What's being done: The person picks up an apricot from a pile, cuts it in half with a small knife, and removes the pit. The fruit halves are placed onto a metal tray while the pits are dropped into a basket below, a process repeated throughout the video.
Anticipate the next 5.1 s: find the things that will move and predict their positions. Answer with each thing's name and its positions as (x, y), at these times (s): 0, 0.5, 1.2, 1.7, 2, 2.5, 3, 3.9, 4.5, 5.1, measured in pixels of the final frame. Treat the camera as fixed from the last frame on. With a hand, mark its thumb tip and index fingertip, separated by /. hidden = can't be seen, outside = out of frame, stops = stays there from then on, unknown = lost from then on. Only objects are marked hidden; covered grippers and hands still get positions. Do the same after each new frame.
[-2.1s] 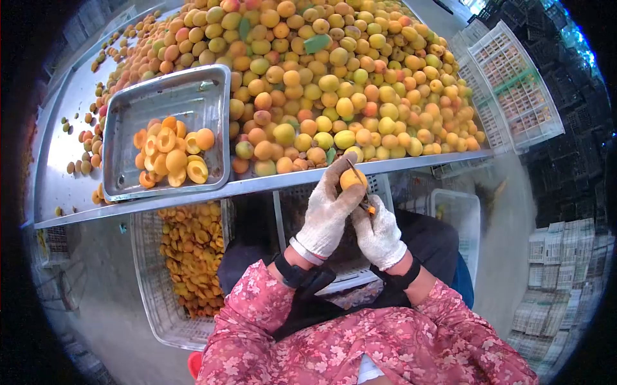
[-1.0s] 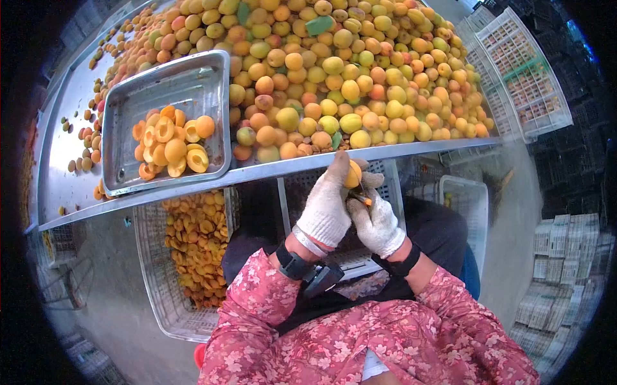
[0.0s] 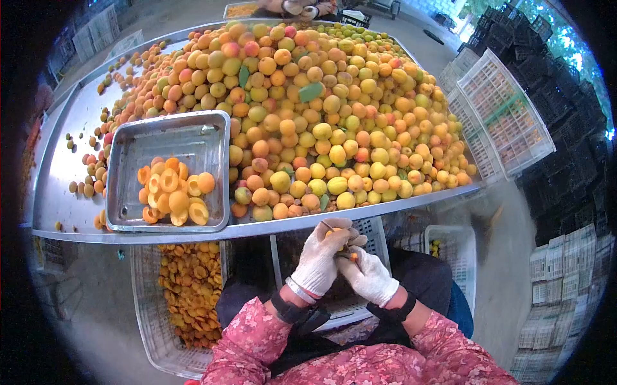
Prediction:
small curved knife with red handle: (347, 250) (360, 246) (358, 249) (415, 204) (417, 199) (414, 207) (412, 204) (395, 224) (390, 138) (374, 133)
yellow-orange apricot: (335, 238) (349, 235) (343, 226) (343, 232) (345, 235) (343, 234) (341, 239) (309, 212) (171, 236) (171, 236)
small reddish-orange apricot: hidden hidden hidden hidden hidden hidden hidden hidden (377, 155) (361, 139)
left hand: (345, 233)/(348, 225) (358, 246)/(360, 220) (329, 219)/(341, 207) (350, 238)/(347, 216) (354, 243)/(352, 223) (355, 240)/(346, 215) (351, 243)/(341, 220) (321, 214)/(320, 203) (278, 188)/(269, 169) (319, 197)/(312, 185)
right hand: (337, 262)/(340, 252) (353, 260)/(366, 217) (347, 258)/(354, 226) (392, 197)/(391, 186) (396, 185)/(396, 174) (396, 191)/(401, 183) (403, 186)/(392, 201) (381, 216)/(382, 213) (376, 150)/(382, 141) (362, 143)/(363, 142)

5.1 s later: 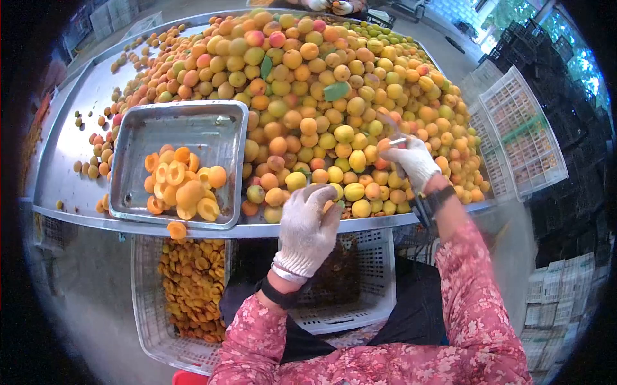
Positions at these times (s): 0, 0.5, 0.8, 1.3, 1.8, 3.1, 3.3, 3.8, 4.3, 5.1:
small curved knife with red handle: (399, 142) (387, 219) (390, 225) (389, 226) (380, 231) (379, 239) (371, 257) (381, 251) (375, 252) (365, 250)
small reddish-orange apricot: (386, 147) (361, 217) (357, 221) (350, 222) (354, 229) (360, 242) (352, 228) (351, 229) (352, 230) (347, 230)
left hand: (339, 207)/(334, 194) (357, 224)/(354, 200) (354, 228)/(360, 211) (350, 224)/(356, 211) (355, 232)/(357, 213) (360, 252)/(359, 226) (352, 229)/(357, 213) (346, 230)/(357, 214) (351, 235)/(357, 214) (345, 229)/(350, 217)
right hand: (386, 152)/(387, 151) (363, 236)/(364, 202) (364, 231)/(368, 208) (378, 227)/(368, 220) (370, 239)/(372, 211) (374, 238)/(366, 252) (376, 239)/(363, 259) (368, 263)/(372, 251) (362, 265)/(367, 253) (350, 259)/(360, 250)

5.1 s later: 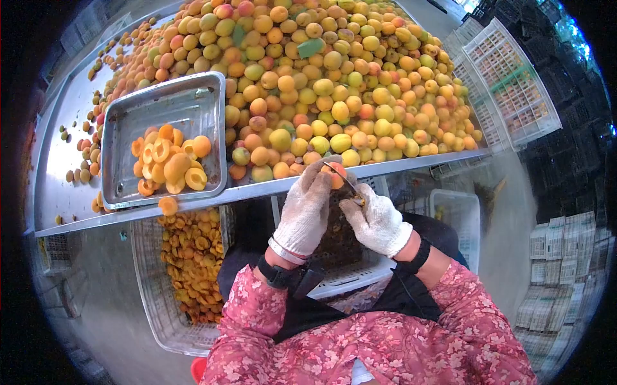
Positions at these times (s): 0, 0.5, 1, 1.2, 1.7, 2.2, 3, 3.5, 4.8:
small curved knife with red handle: (356, 195) (346, 195) (342, 196) (340, 196) (342, 197) (337, 193) (349, 201) (362, 189) (373, 186)
small reddish-orange apricot: (334, 175) (331, 176) (323, 174) (319, 174) (325, 174) (325, 176) (335, 186) (344, 181) (349, 196)
left hand: (330, 172)/(335, 162) (313, 171)/(333, 162) (295, 165)/(319, 157) (293, 164)/(317, 156) (311, 168)/(326, 163) (314, 168)/(334, 168) (344, 186)/(347, 172) (344, 196)/(348, 166) (341, 183)/(346, 181)
right hand: (341, 206)/(350, 196) (335, 206)/(341, 195) (328, 208)/(339, 199) (328, 208)/(337, 198) (332, 207)/(336, 198) (329, 206)/(333, 196) (341, 216)/(348, 193) (350, 203)/(355, 170) (354, 196)/(351, 189)

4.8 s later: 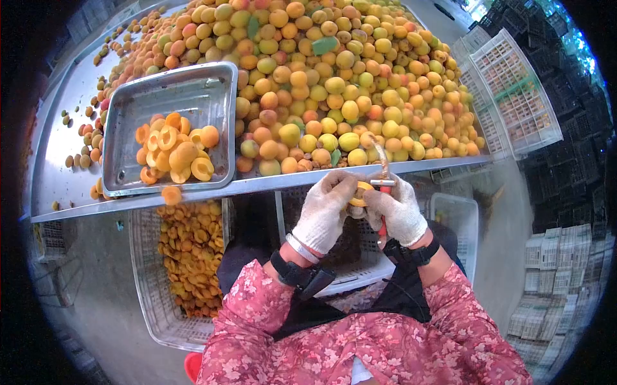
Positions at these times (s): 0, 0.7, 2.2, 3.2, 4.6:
small curved knife with red handle: (384, 185) (429, 163) (405, 175) (265, 111) (426, 63)
small reddish-orange apricot: (360, 193) (362, 191) (361, 192) (241, 122) (207, 117)
left hand: (353, 180)/(357, 178) (371, 195)/(368, 179) (364, 192)/(366, 180) (215, 156)/(249, 127) (362, 126)/(372, 129)
right hand: (365, 194)/(362, 187) (417, 156)/(411, 152) (391, 170)/(390, 173) (233, 126)/(238, 111) (422, 70)/(427, 59)

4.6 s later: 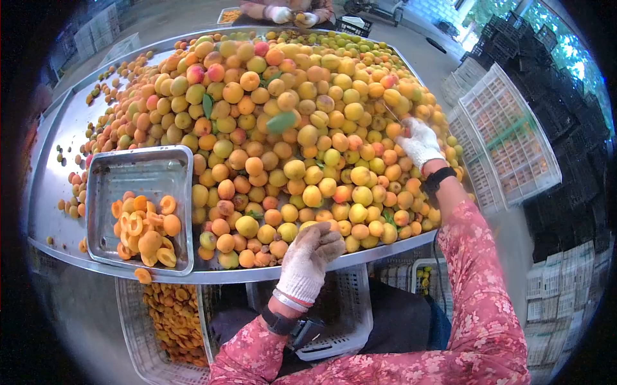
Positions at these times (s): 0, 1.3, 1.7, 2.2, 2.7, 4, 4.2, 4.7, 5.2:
small curved knife with red handle: (403, 128) (383, 133) (398, 159) (351, 237) (354, 238) (341, 245) (341, 254) (340, 249) (337, 255)
yellow apricot with brown blemish: hidden (369, 137) (371, 163) (309, 236) (326, 247) (309, 248) (316, 247) (320, 248) (312, 255)
left hand: (313, 229)/(326, 227) (317, 232)/(328, 232) (316, 229)/(324, 221) (295, 238)/(308, 223) (329, 262)/(323, 232) (309, 254)/(309, 227) (319, 254)/(317, 230) (322, 256)/(319, 231) (317, 264)/(309, 239)
right hand: (398, 138)/(405, 122) (368, 143)/(377, 128) (379, 170)/(377, 154) (324, 251)/(329, 226) (334, 252)/(333, 237) (336, 259)/(333, 252) (335, 270)/(337, 255) (330, 264)/(336, 246) (322, 268)/(330, 258)

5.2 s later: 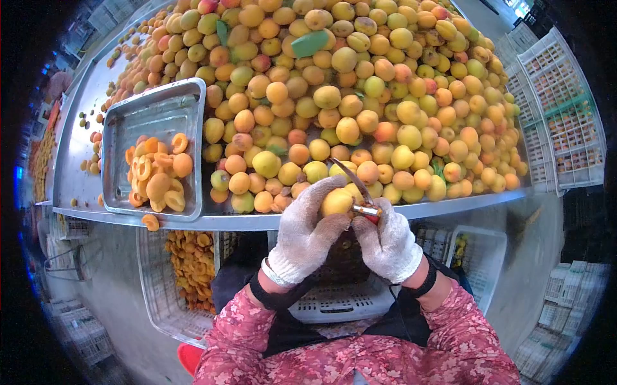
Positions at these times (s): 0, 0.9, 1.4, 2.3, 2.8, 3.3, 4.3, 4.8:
small curved knife with red handle: (370, 208) (357, 241) (335, 260) (329, 264) (317, 262) (313, 261) (320, 258) (314, 261)
yellow apricot with brown blemish: (338, 204) (312, 226) (296, 239) (293, 247) (283, 237) (279, 239) (293, 238) (287, 239)
left hand: (343, 217)/(336, 183) (306, 233)/(321, 196) (285, 254)/(306, 203) (294, 259)/(305, 218) (247, 227)/(294, 208) (243, 224)/(288, 209) (258, 227)/(305, 222) (252, 227)/(301, 221)
right hand: (349, 223)/(362, 211) (342, 253)/(335, 252) (320, 278)/(333, 262) (311, 276)/(323, 265) (298, 274)/(313, 263) (300, 273)/(308, 262) (307, 271)/(312, 256) (298, 272)/(311, 252)

